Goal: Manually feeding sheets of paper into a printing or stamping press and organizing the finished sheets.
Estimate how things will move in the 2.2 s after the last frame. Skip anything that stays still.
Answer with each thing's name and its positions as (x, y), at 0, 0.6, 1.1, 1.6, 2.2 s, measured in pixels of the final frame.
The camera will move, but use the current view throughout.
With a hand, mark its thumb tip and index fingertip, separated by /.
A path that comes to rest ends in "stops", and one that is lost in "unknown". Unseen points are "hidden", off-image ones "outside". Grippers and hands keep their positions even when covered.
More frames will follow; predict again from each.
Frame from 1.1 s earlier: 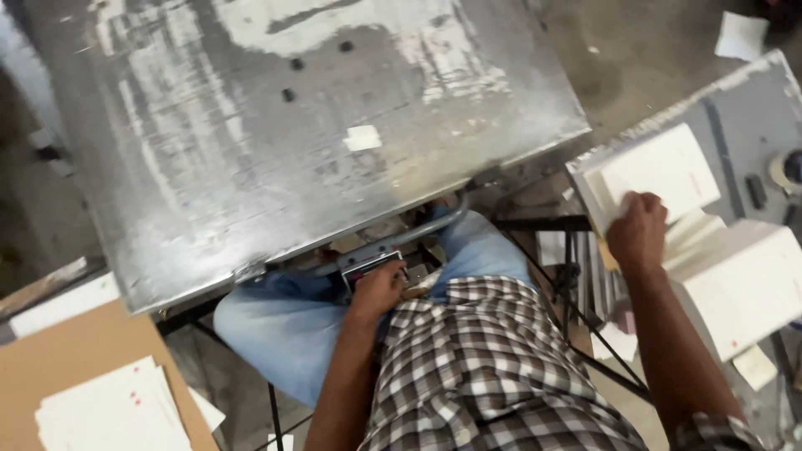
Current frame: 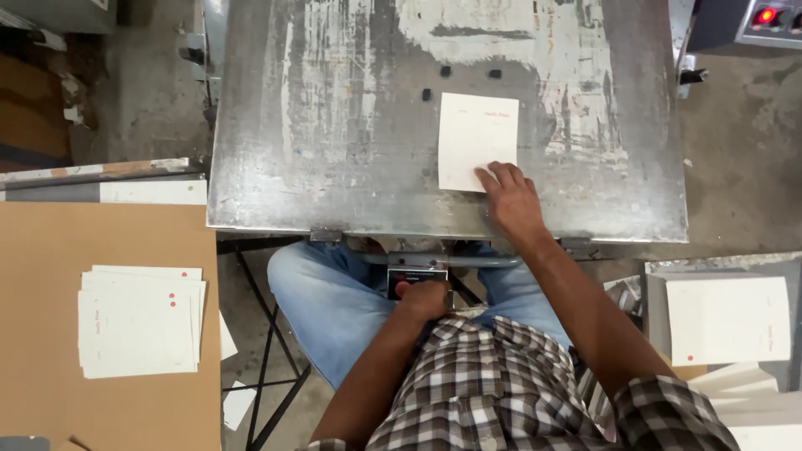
white paper sheet with red print: (477, 143) (472, 130) (469, 136) (469, 126) hidden
left hand: (444, 299)/(445, 293) (457, 310)/(453, 304) (455, 303)/(452, 296) (447, 304)/(447, 296) (443, 297)/(445, 282)
right hand: (496, 197)/(481, 171) (490, 180)/(477, 160) (483, 191)/(475, 161) (458, 152)/(476, 122) (643, 294)/(668, 278)

